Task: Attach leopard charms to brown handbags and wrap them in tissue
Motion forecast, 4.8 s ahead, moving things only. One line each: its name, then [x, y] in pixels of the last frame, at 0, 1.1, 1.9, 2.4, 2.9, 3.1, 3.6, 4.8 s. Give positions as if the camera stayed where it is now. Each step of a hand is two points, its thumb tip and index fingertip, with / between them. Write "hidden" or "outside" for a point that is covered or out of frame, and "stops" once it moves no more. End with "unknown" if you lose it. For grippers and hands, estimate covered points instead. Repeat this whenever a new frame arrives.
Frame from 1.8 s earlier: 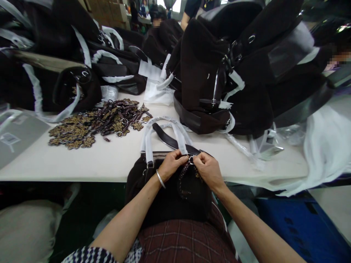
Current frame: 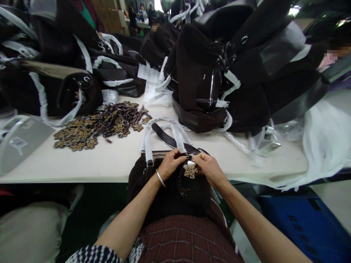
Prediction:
leopard charm with braided strap: [190, 170] [189, 171] [194, 167] [189, 163] [190, 165] [192, 164] [193, 166] [191, 162]
right hand: [192, 156]/[194, 162] [190, 161]/[192, 162] [194, 157]/[191, 157] [187, 164]/[190, 158] [189, 164]/[187, 159] [190, 165]/[187, 159] [191, 164]/[188, 158] [189, 163]/[187, 160]

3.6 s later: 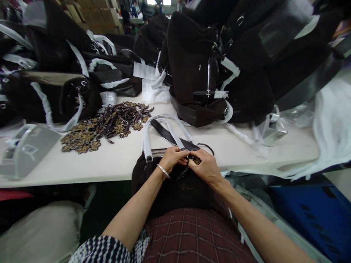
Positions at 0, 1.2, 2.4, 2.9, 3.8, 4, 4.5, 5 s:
leopard charm with braided strap: [193, 160] [191, 157] [196, 167] [192, 168] [189, 170] [192, 169] [184, 170] [188, 169]
left hand: [190, 152]/[186, 155] [187, 157]/[185, 151] [187, 155]/[187, 152] [186, 153]/[185, 152] [187, 155]/[184, 156] [189, 155]/[184, 156] [186, 155]/[186, 161] [193, 166]/[191, 164]
right hand: [191, 158]/[188, 152] [190, 158]/[187, 155] [192, 155]/[192, 154] [191, 151]/[192, 155] [192, 155]/[189, 153] [193, 154]/[191, 155] [191, 154]/[193, 152] [200, 154]/[198, 154]

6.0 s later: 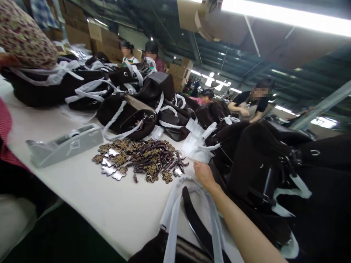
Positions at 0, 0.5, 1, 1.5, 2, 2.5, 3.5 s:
white tissue sheet: hidden [194, 148] [221, 170] outside outside outside outside
right hand: [195, 166]/[193, 165] [198, 158]/[197, 160] [243, 169]/[241, 173] outside outside outside outside

